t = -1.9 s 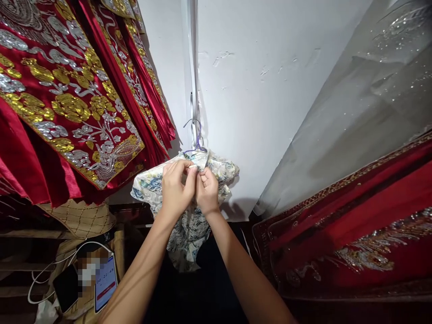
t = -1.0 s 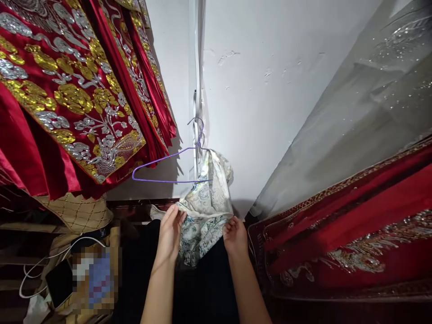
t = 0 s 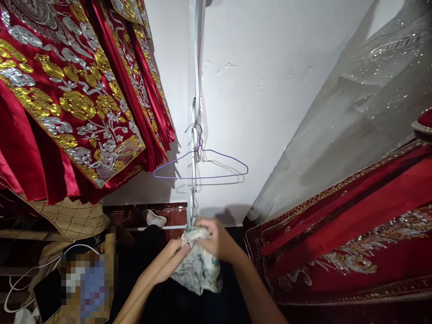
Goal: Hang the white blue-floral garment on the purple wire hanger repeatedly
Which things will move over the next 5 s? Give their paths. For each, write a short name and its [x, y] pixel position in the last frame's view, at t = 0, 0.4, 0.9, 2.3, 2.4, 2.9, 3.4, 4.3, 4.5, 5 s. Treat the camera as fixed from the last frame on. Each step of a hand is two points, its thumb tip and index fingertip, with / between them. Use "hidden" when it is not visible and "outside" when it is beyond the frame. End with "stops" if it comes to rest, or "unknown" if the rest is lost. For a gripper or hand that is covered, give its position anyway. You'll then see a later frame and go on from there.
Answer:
white blue-floral garment: [198, 261] [183, 231] [187, 219] [205, 205] [207, 205] [199, 243] [162, 233] [199, 208] stops
purple wire hanger: [201, 162] [201, 162] [205, 171] [200, 157] [201, 155] [195, 172] [143, 178] [196, 164] [198, 164] [198, 156]
left hand: [190, 243]/[191, 255] [163, 247]/[152, 254] [163, 189]/[158, 193] [169, 166]/[164, 169] [171, 160]/[167, 164] [202, 198]/[206, 191] [128, 191]/[133, 194] [199, 208]/[194, 205] [199, 203]/[196, 204] [198, 214]/[197, 223]
right hand: [200, 240]/[196, 237] [203, 191]/[197, 184] [215, 204]/[209, 198] unknown

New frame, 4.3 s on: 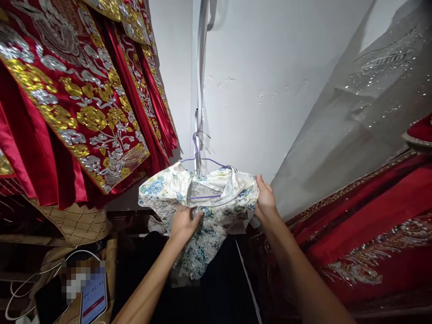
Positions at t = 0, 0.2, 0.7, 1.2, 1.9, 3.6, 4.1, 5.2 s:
white blue-floral garment: [201, 214] [202, 213] [200, 212] [194, 204] [198, 211] [205, 213] [175, 225] [203, 261]
left hand: [201, 214]/[196, 211] [201, 210]/[198, 210] [201, 221]/[199, 229] [204, 238]/[200, 254] [206, 179]/[201, 184] [169, 181]/[171, 172] [150, 179]/[155, 173] [182, 227]/[188, 215]
right hand: [258, 175]/[252, 178] [259, 173]/[252, 176] [253, 190]/[259, 185] [197, 242]/[196, 237] [202, 235]/[205, 239] [253, 212]/[257, 211] [204, 234]/[203, 235] [200, 252]/[197, 242]

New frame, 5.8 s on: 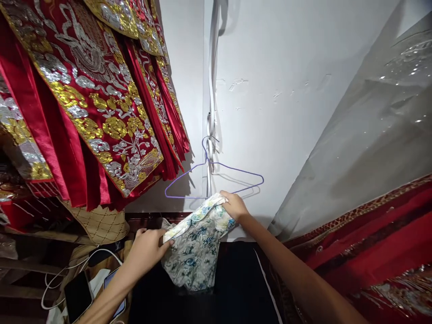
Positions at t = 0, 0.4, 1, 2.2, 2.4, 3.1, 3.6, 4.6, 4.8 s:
white blue-floral garment: [194, 245] [204, 234] [203, 236] [209, 219] [213, 211] [169, 272] [195, 223] [204, 219] [202, 217]
purple wire hanger: [211, 177] [211, 177] [220, 178] [207, 169] [204, 162] [156, 206] [226, 187] [214, 159] [214, 159]
left hand: [170, 238]/[167, 241] [168, 202]/[173, 200] [181, 181]/[189, 177] [169, 185]/[175, 182] [172, 179]/[175, 174] [187, 168]/[193, 176] [166, 212]/[182, 208] [113, 262]/[111, 259] [80, 282]/[63, 287]
right hand: [224, 202]/[222, 202] [239, 207]/[242, 208] [245, 211]/[238, 185] [269, 176]/[243, 181] [288, 166]/[253, 169] [208, 228]/[211, 185] [243, 216]/[250, 198] [212, 241]/[215, 250] [207, 246]/[215, 257]

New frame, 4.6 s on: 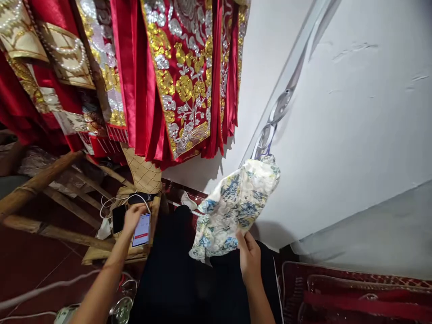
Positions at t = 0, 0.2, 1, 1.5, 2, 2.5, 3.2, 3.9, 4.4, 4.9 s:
left hand: [146, 210]/[145, 207] [123, 213]/[112, 211] [130, 213]/[113, 213] [130, 218]/[113, 213] [130, 218]/[113, 215] [128, 220]/[113, 219] stops
right hand: [238, 232]/[238, 240] [232, 233]/[237, 247] [226, 228]/[232, 244] [231, 232]/[232, 242] [228, 231]/[232, 244] [229, 231]/[233, 243] [234, 233]/[234, 242] [235, 234]/[232, 233] stops

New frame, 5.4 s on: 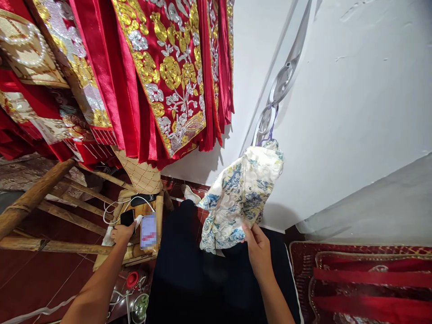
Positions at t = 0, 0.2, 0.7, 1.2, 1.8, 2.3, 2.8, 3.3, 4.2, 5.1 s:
white blue-floral garment: [241, 196] [242, 197] [234, 191] [229, 195] [253, 193] [264, 196] [243, 193] [271, 226] [258, 233] [248, 213]
left hand: [136, 220]/[118, 225] [142, 210]/[131, 209] [219, 214]/[218, 206] [212, 212]/[205, 202] [250, 233]/[251, 236] [269, 182]/[271, 171] [191, 167]/[195, 163] [252, 214]/[251, 222] [240, 228]/[237, 228] [214, 174]/[218, 174]
right hand: [244, 226]/[240, 224] [242, 226]/[239, 226] [243, 221]/[239, 226] [247, 206]/[247, 218] [261, 203]/[261, 215] [285, 180]/[278, 192] [250, 216]/[251, 231] [308, 243]/[309, 252] [276, 211]/[275, 200] [281, 190]/[275, 186]

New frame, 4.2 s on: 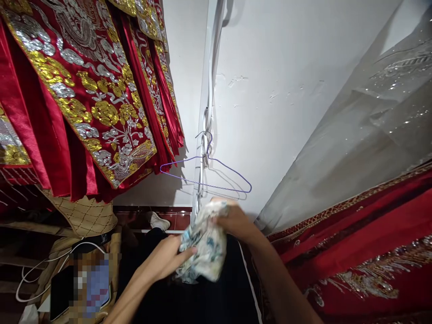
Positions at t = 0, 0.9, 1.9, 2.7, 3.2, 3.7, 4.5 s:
white blue-floral garment: [205, 243] [199, 226] [216, 217] [218, 215] [216, 205] [201, 254] [197, 204]
purple wire hanger: [206, 172] [206, 172] [217, 173] [210, 170] [216, 157] [197, 176] [206, 163]
left hand: [192, 244]/[192, 245] [164, 196]/[169, 196] [186, 175]/[177, 184] [179, 170]/[182, 166] [173, 162]/[176, 163] [215, 227]/[225, 193] [195, 220]/[203, 204]
right hand: [211, 219]/[212, 209] [222, 198]/[219, 196] [260, 194]/[265, 180] [244, 165]/[247, 185] [265, 180]/[252, 176] unknown

